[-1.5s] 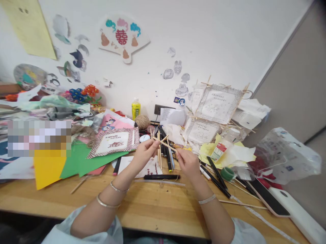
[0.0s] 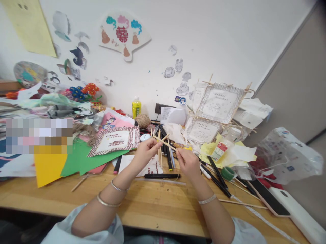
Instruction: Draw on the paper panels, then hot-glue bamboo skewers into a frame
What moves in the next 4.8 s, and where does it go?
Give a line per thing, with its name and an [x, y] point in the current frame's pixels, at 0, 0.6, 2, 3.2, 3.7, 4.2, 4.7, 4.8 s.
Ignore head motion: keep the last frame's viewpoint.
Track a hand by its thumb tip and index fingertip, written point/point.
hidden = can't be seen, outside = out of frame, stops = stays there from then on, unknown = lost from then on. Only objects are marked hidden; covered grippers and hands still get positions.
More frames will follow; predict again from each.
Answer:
bamboo skewer: [150, 151] [151, 150] [152, 150] [148, 155] [147, 159] stops
left hand: [163, 143]/[157, 150] [161, 140]/[159, 149] [157, 139]/[155, 144] [159, 139]/[161, 140] [155, 136]/[158, 139] [154, 135]/[157, 137] [157, 140]/[151, 137] [159, 141]/[155, 134]

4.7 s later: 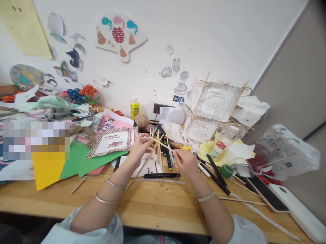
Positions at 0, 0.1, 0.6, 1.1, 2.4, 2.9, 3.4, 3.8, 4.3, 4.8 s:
left hand: [156, 140]/[150, 137] [157, 142]/[154, 134] [158, 142]/[158, 148] [156, 138]/[151, 147] [161, 143]/[162, 153] [157, 140]/[151, 149] [154, 137]/[153, 142] [152, 135]/[154, 138] [148, 132]/[146, 140] [160, 140]/[159, 146]

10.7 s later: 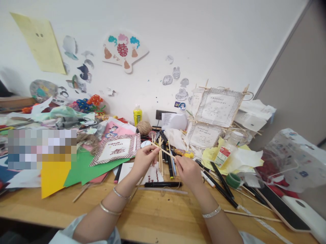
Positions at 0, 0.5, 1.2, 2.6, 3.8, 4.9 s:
bamboo skewer: [164, 150] [164, 151] [164, 151] [165, 151] [164, 151] [161, 156]
bamboo skewer: [147, 169] [147, 169] [147, 168] [147, 168] [146, 168] [142, 163]
left hand: [160, 148]/[159, 152] [161, 149]/[160, 152] [161, 149]/[159, 151] [161, 149]/[161, 152] [160, 148]/[157, 154] [159, 156]/[158, 154]

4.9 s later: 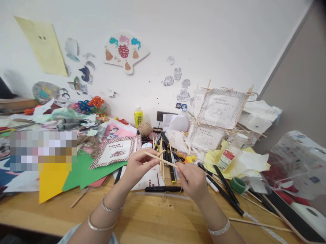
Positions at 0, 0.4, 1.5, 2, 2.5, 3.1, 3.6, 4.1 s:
bamboo skewer: [162, 160] [161, 163] [159, 167] [162, 166] [160, 170] [160, 171] [160, 172] [162, 169]
bamboo skewer: [143, 167] [142, 169] [143, 167] [144, 162] [149, 164] [151, 166] [152, 170] [154, 166]
left hand: [160, 160]/[159, 158] [159, 163]/[160, 162] [158, 167]/[157, 169] [160, 163]/[160, 164] [159, 170]/[159, 170] [160, 170]/[158, 172] [159, 174]/[157, 175] [160, 174]/[161, 171]
right hand: [179, 169]/[175, 166] [178, 172]/[173, 169] [178, 174]/[171, 172] [180, 172]/[175, 166] stops

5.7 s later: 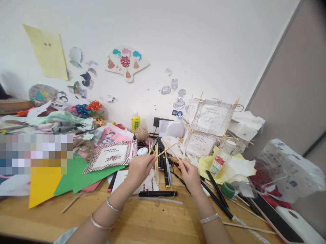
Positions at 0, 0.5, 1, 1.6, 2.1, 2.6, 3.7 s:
bamboo skewer: [169, 148] [163, 145] [166, 147] [159, 155] [155, 143] [154, 142] [157, 140]
bamboo skewer: [155, 158] [138, 154] [139, 173] [135, 181] [134, 176] [134, 174] [136, 172]
bamboo skewer: [156, 161] [156, 161] [156, 161] [156, 161] [156, 161] [157, 160] [176, 161]
left hand: [154, 158]/[154, 161] [145, 149]/[145, 153] [149, 149]/[152, 150] [147, 147]/[151, 152] [134, 141]/[137, 144] [133, 141]/[136, 144] [135, 139]/[137, 145]
right hand: [180, 162]/[176, 162] [179, 163]/[177, 160] [190, 157]/[188, 158] [184, 159]/[183, 162] [156, 176]/[155, 171] [161, 170]/[159, 165] [175, 153]/[172, 150]

